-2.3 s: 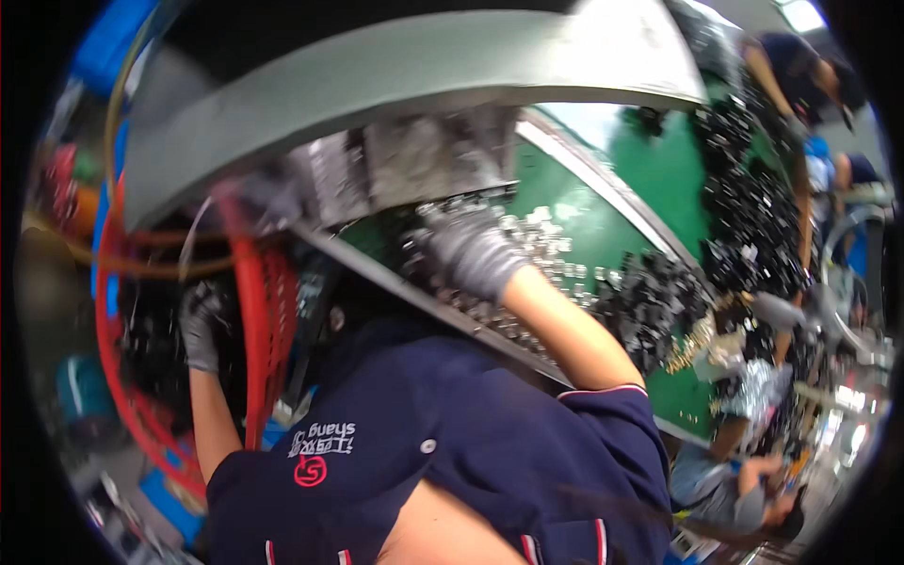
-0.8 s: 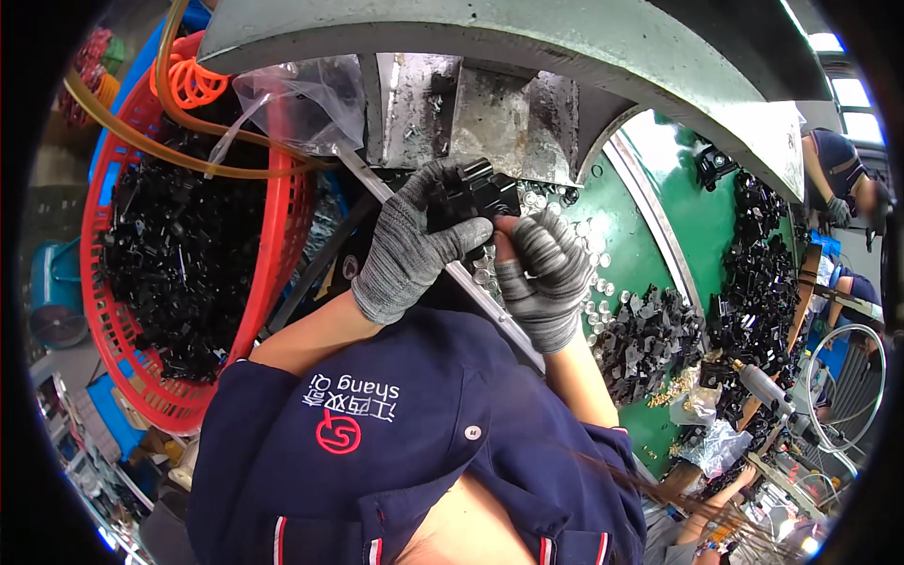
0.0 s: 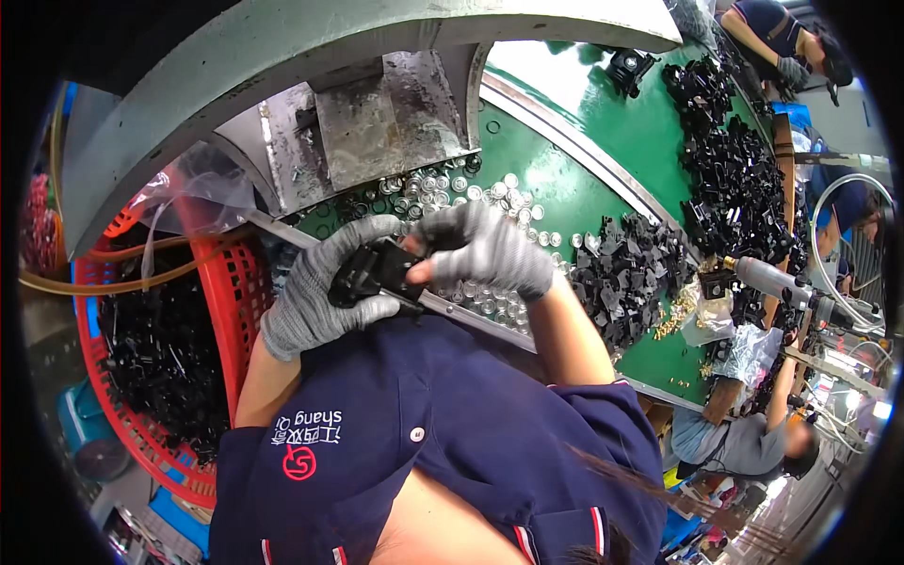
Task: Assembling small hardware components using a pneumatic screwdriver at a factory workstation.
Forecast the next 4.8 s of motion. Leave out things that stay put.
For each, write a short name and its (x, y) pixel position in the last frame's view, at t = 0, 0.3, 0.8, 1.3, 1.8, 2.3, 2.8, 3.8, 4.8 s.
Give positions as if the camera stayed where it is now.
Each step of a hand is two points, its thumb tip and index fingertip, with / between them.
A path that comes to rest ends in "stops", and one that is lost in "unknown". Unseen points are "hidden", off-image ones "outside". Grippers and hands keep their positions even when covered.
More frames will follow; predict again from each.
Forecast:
black latch assembly: (379, 273) (393, 218) (412, 194) (374, 164) hidden hidden hidden (640, 69) (640, 69)
left hand: (394, 304)/(387, 231) (403, 248)/(383, 186) (415, 225)/(383, 161) (378, 184)/(330, 137) (357, 117)/(321, 83) (354, 113)/(319, 85) (365, 119)/(341, 88) (312, 308)/(310, 276) (364, 259)/(369, 230)
right hand: (415, 274)/(421, 253) (494, 192)/(505, 185) (430, 178)/(424, 166) (372, 139)/(364, 124) (385, 118)/(389, 89) (388, 116)/(399, 81) (394, 116)/(402, 88) (620, 103)/(620, 89) (713, 69)/(709, 72)

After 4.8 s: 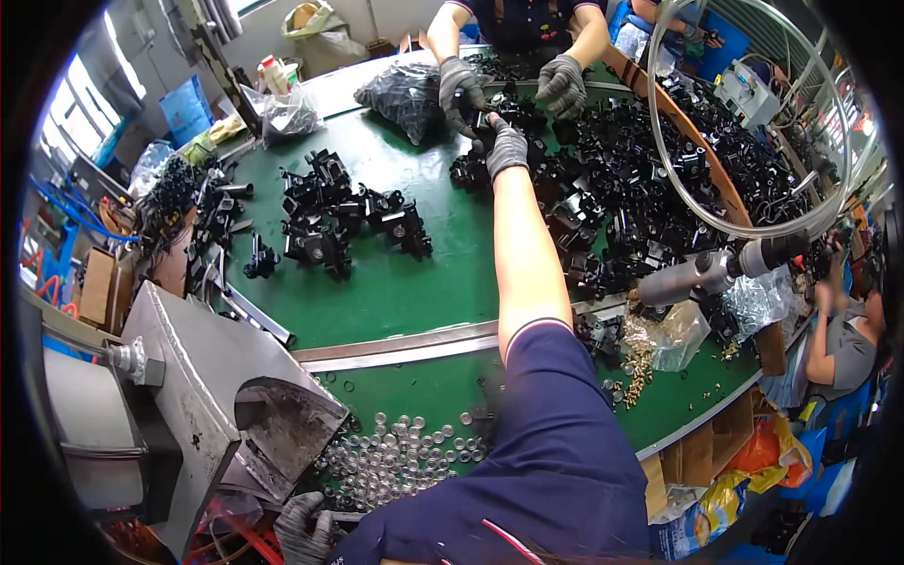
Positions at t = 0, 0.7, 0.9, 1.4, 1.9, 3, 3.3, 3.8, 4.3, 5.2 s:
black latch assembly: (477, 119) (459, 355) (443, 392) (444, 393) (437, 371) (462, 377) stops
gray pneumatic screwdriver: (699, 274) (699, 274) (699, 274) (699, 274) (699, 274) (555, 290) (565, 273) (572, 250) (532, 278) (528, 282)
left hand: (325, 515)/(319, 498) (400, 410)/(388, 356) (433, 422)/(421, 367) (428, 417)/(420, 383) (425, 389)/(420, 367) (460, 372)/(452, 365) (506, 382)/(461, 313) (541, 314)/(510, 272) (461, 381)/(451, 369) (460, 379)/(451, 374)
right hand: (492, 112)/(496, 116) (470, 366)/(470, 315) (457, 412)/(451, 363) (455, 408)/(454, 368) (744, 376)/(770, 346) (485, 322)/(503, 272) (472, 311)/(491, 277) (516, 293)/(487, 270) (460, 321)/(476, 276) (458, 331)/(467, 286)

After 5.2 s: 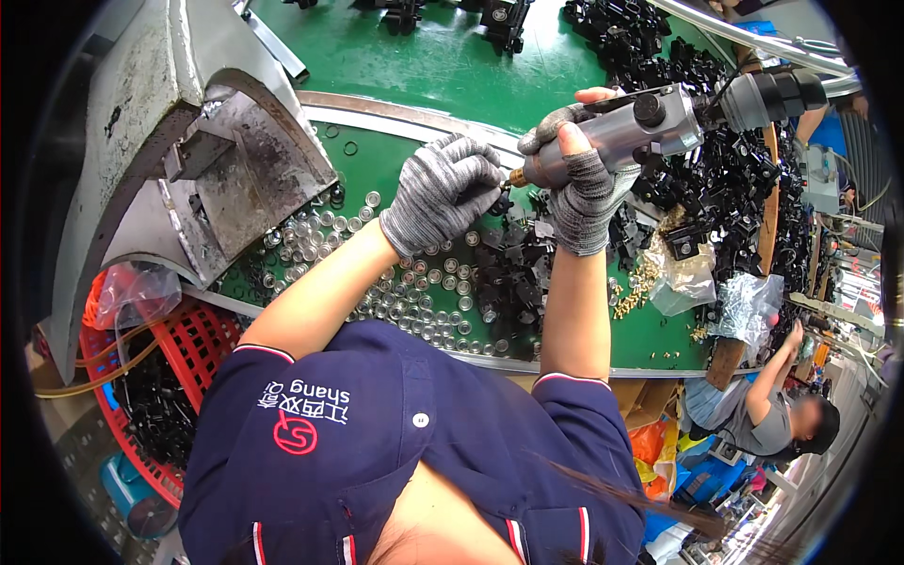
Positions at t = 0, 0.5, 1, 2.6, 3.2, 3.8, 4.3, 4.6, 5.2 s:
black latch assembly: (497, 198) (492, 194) (485, 190) hidden (473, 169) (493, 169) (616, 32) (663, 8) hidden
gray pneumatic screwdriver: (643, 130) (643, 117) (709, 185) (758, 187) (759, 257) stops
left hand: (495, 191)/(491, 180) (491, 191)/(489, 180) (490, 182)/(489, 173) (710, 246)/(699, 226) (455, 194)/(485, 154) (441, 174)/(455, 141) (328, 207)/(336, 195) (321, 226)/(327, 215) (227, 374)/(227, 366)
right hand: (556, 127)/(584, 92) (554, 132)/(568, 91) (628, 165)/(651, 117) (677, 196)/(708, 186) (609, 226)/(619, 218) (515, 174)/(503, 148) (635, 48)/(626, 39) (678, 15)/(673, 14) (605, 56)/(584, 51)

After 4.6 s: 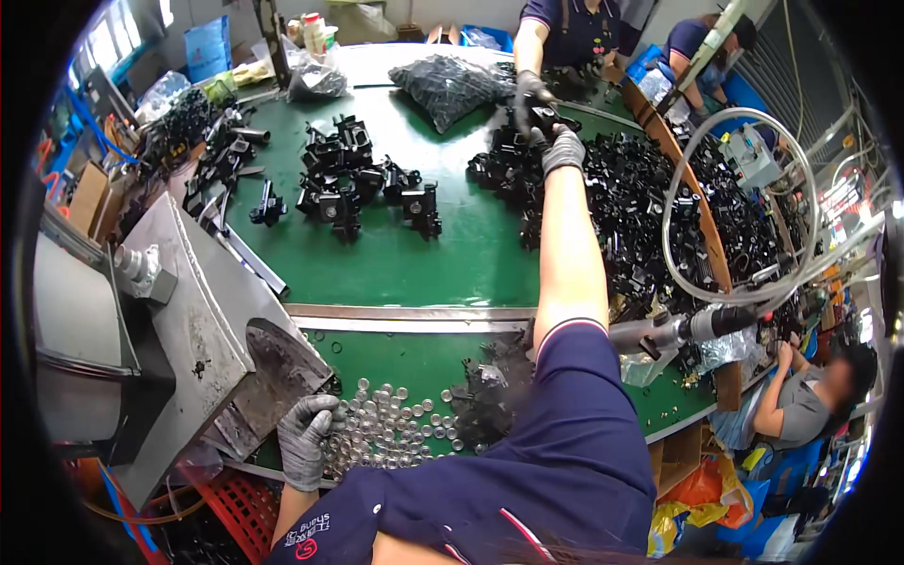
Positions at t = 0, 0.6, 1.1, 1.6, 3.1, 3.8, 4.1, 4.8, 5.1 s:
black latch assembly: hidden hidden hidden hidden (283, 451) (304, 449) (287, 433) stops
left hand: (328, 412)/(330, 403) (274, 525)/(274, 519) (258, 492)/(231, 474) (249, 495)/(234, 481) (273, 464)/(289, 433) (293, 466)/(302, 437) (289, 447)/(282, 410) (290, 450)/(284, 412) (273, 440)/(286, 410)
right hand: (558, 122)/(555, 121) (475, 250)/(464, 246) (306, 447)/(299, 435) (304, 433)/(307, 422) (300, 465)/(291, 455) (299, 441)/(308, 432) (315, 413)/(329, 420) (369, 416)/(369, 402) (375, 411)/(374, 400)

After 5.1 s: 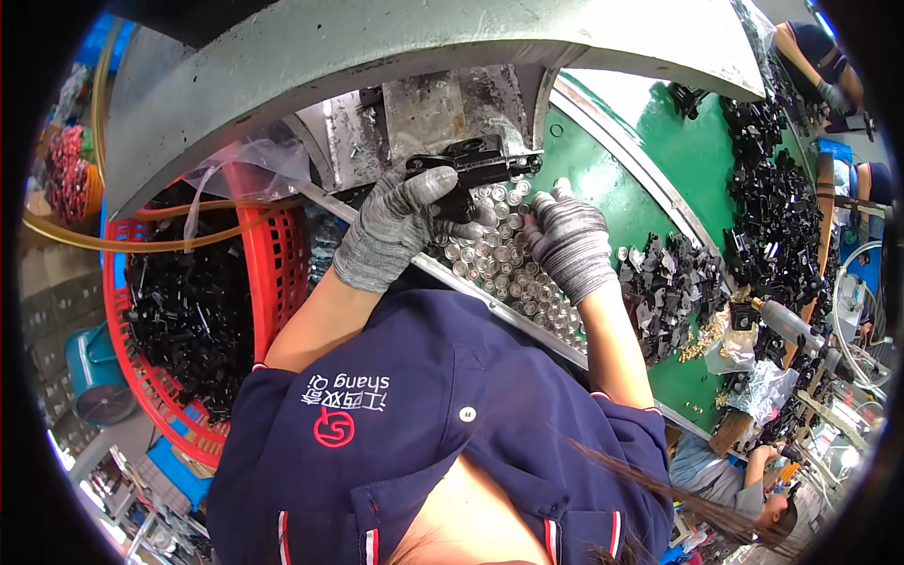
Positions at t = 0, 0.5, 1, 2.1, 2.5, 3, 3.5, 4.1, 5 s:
black latch assembly: (470, 169) (469, 167) (461, 178) (449, 175) hidden hidden hidden (538, 162) hidden
left hand: (455, 177)/(481, 153) (474, 206)/(458, 142) (461, 214)/(435, 137) (462, 209)/(435, 128) (425, 118)/(409, 79) (399, 104)/(389, 73) (412, 103)/(400, 73) (471, 227)/(464, 159) (245, 181)/(246, 168)
right hand: (537, 219)/(543, 207) (544, 221)/(549, 211) (532, 210)/(537, 196) (478, 147)/(467, 113) (466, 102)/(470, 87) (469, 88)/(472, 78) (467, 88)/(475, 76) (559, 139)/(547, 120) (451, 195)/(451, 175)

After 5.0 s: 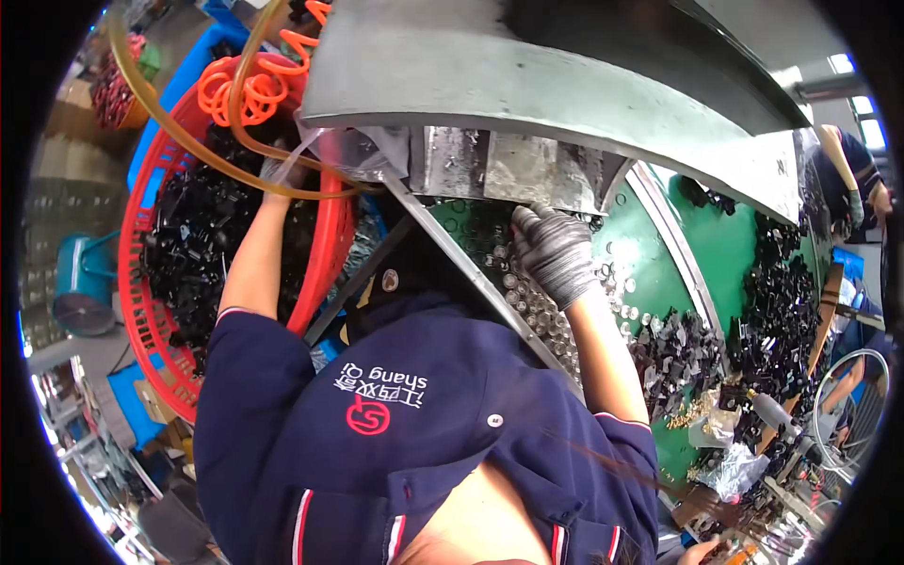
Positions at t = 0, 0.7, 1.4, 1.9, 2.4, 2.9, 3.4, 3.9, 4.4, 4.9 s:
black latch assembly: hidden (426, 261) (557, 258) (567, 255) (538, 248) (541, 220) (552, 212) (549, 233) (542, 227) hidden
left hand: (300, 152)/(304, 140) (394, 268)/(434, 210) (538, 271)/(583, 210) (515, 320)/(565, 239) (528, 280)/(542, 214) (533, 228)/(544, 208) (541, 226)/(542, 195) (543, 269)/(543, 196) (541, 267)/(539, 192) (535, 170)/(522, 127)
right hand: (517, 231)/(521, 213) (550, 227)/(553, 216) (586, 244)/(593, 216) (583, 256)/(587, 224) (578, 245)/(577, 228) (586, 256)/(596, 243) (570, 248)/(579, 237) (591, 245)/(593, 224) (574, 242)/(576, 216) (570, 168)/(580, 156)

